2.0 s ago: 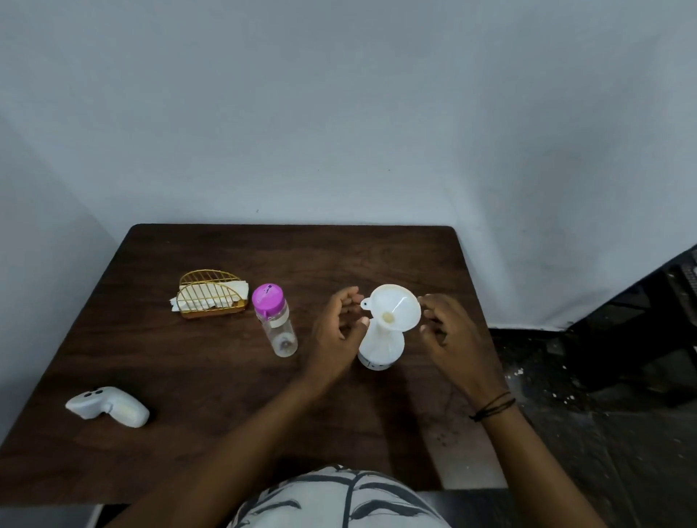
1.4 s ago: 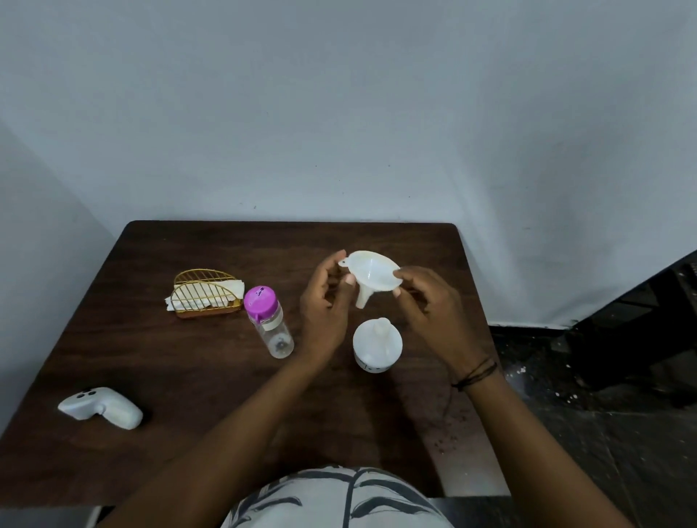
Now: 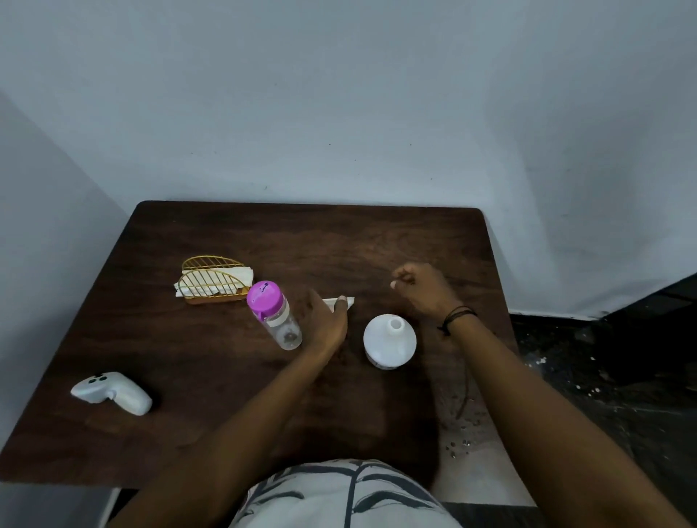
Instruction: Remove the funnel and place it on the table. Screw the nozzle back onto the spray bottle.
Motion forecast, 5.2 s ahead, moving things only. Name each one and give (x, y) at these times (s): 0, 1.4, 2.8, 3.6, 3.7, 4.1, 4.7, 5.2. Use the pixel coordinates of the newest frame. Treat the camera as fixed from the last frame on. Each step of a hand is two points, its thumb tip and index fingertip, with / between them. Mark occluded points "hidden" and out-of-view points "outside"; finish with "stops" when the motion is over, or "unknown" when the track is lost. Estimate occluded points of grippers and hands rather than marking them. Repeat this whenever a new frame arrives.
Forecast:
black spray nozzle with tube: (465, 386) (486, 300) (433, 262) (395, 327) (394, 332) (383, 335) (385, 325) (388, 327)
white spray bottle: (389, 342) (389, 342) (398, 341) (395, 350) (394, 352) (395, 352) (402, 355) (400, 356)
left hand: (339, 296)/(308, 289) (414, 314)/(416, 301) (399, 335)/(395, 321) (398, 338)/(395, 322) (400, 341)/(394, 322) (398, 335)/(398, 316) (395, 341)/(384, 333) (396, 342)/(389, 333)
right hand: (393, 283)/(393, 277) (472, 314)/(488, 317) (416, 271)/(460, 238) (396, 329)/(398, 303) (401, 328)/(393, 315) (397, 320)/(391, 322) (386, 326)/(408, 320) (390, 337)/(392, 326)

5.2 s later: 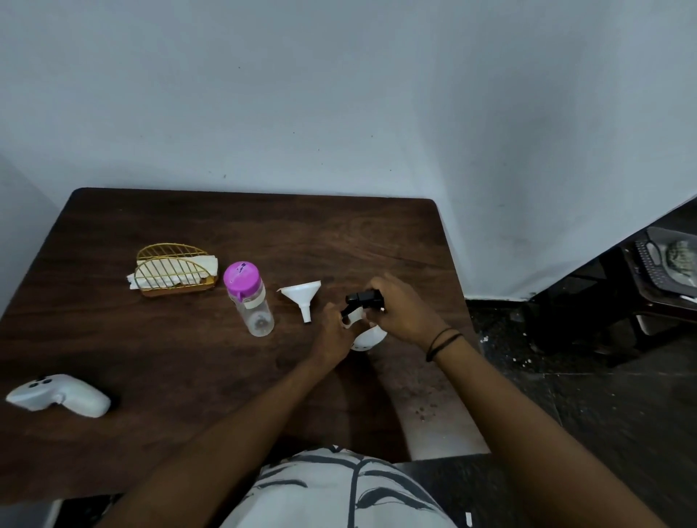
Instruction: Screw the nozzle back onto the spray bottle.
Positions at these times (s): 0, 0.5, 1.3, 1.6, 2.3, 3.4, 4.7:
black spray nozzle with tube: (364, 302) (367, 287) (367, 289) (376, 289) (373, 289) (377, 291) (417, 315)
white spray bottle: (368, 336) (369, 335) (364, 335) (367, 335) (370, 336) (372, 331) (395, 392)
left hand: (368, 319)/(362, 311) (376, 318)/(366, 311) (365, 319)/(358, 305) (370, 313)/(360, 318) (369, 317)/(366, 302) (367, 313)/(373, 317) (404, 348)/(410, 345)
right hand: (365, 312)/(366, 302) (357, 304)/(381, 302) (361, 314)/(377, 266) (363, 313)/(376, 294) (367, 316)/(365, 298) (363, 311)/(366, 302) (387, 319)/(397, 308)

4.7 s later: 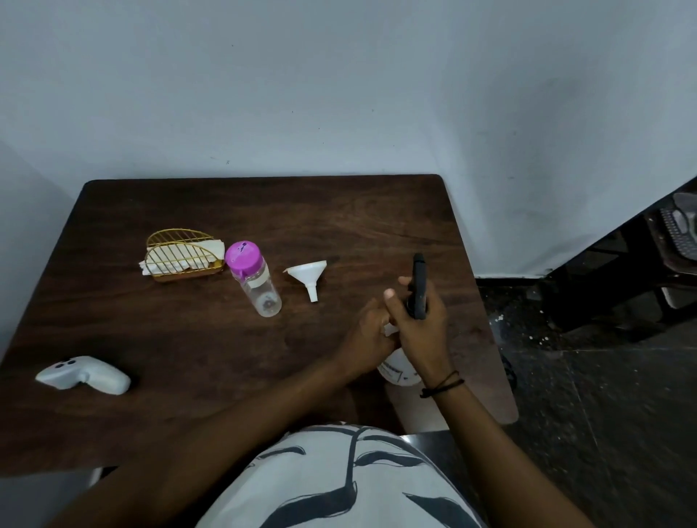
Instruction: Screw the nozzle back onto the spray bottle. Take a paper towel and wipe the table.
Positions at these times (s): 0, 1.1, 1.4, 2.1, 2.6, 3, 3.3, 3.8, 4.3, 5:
black spray nozzle with tube: (418, 287) (410, 334) (408, 336) (447, 302) (483, 265) (473, 271) stops
white spray bottle: (399, 365) (431, 428) (427, 430) (440, 378) (445, 304) stops
left hand: (407, 321)/(414, 318) (383, 355)/(380, 365) (383, 356)/(381, 364) (379, 347)/(378, 355) (372, 341)/(371, 350) (370, 329)/(371, 336) (351, 284)/(356, 284) (176, 212)/(188, 202) (159, 265)/(144, 248) (173, 268)/(155, 251)
right hand: (389, 292)/(399, 282) (390, 349)/(401, 363) (387, 351)/(398, 367) (427, 319)/(431, 324) (456, 261)/(461, 253) (441, 303)/(490, 284) (374, 285)/(377, 275) (185, 201)/(175, 197) (198, 252)/(213, 233) (191, 256)/(209, 246)

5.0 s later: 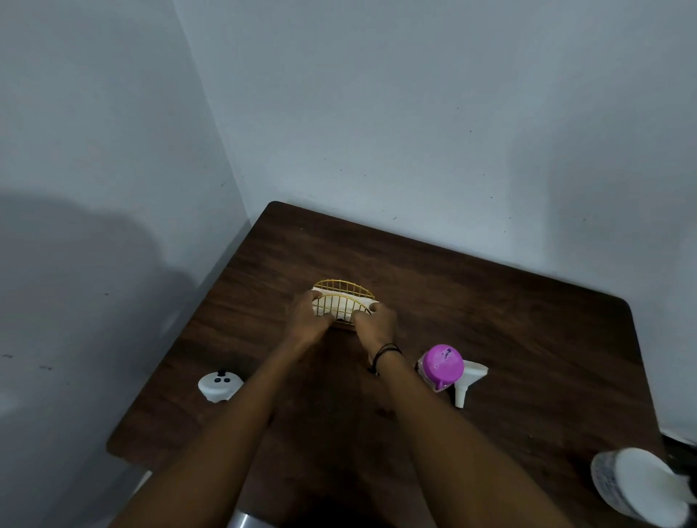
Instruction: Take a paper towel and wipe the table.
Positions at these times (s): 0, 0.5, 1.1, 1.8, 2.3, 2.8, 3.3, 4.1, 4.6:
white paper towel: hidden hidden hidden (351, 299) (346, 285) (370, 264) (446, 275) (542, 348) (607, 444)
left hand: (332, 317)/(319, 292) (333, 315)/(319, 293) (333, 314)/(317, 292) (334, 317)/(320, 294) (347, 305)/(331, 276) (361, 285)/(351, 259) (440, 295)/(424, 254) (529, 328)/(534, 349) (573, 410)/(579, 410)
right hand: (355, 313)/(367, 305) (361, 308)/(373, 298) (350, 309)/(366, 307) (371, 296)/(374, 284) (368, 275)/(364, 259) (392, 245)/(387, 227) (474, 258)/(469, 240) (560, 347)/(552, 319) (642, 451)/(631, 447)

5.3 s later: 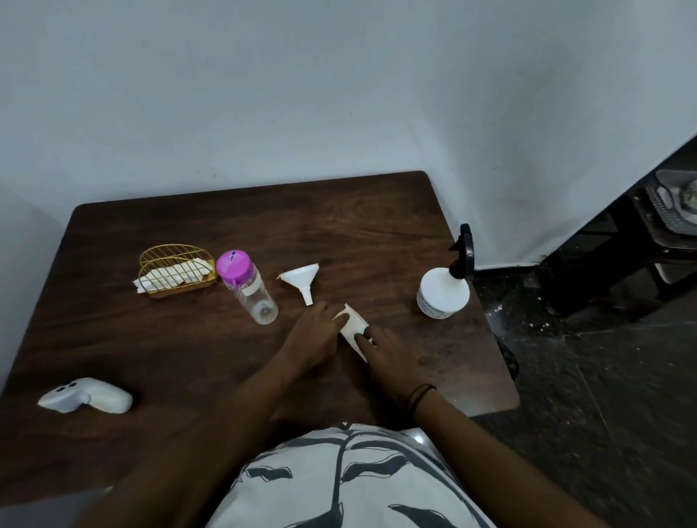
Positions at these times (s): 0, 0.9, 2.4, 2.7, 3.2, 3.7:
white paper towel: (355, 329) (354, 316) (380, 323) (387, 335) (419, 363) (520, 363)
left hand: (325, 340)/(338, 322) (328, 318)/(335, 296) (345, 330)/(362, 309) (357, 336)/(372, 321) (398, 346)/(400, 344) (495, 353)/(501, 353)
right hand: (369, 361)/(363, 341) (356, 343)/(354, 333) (379, 358)/(381, 338) (397, 374)/(397, 374) (435, 357)/(430, 359) (556, 367)/(558, 354)

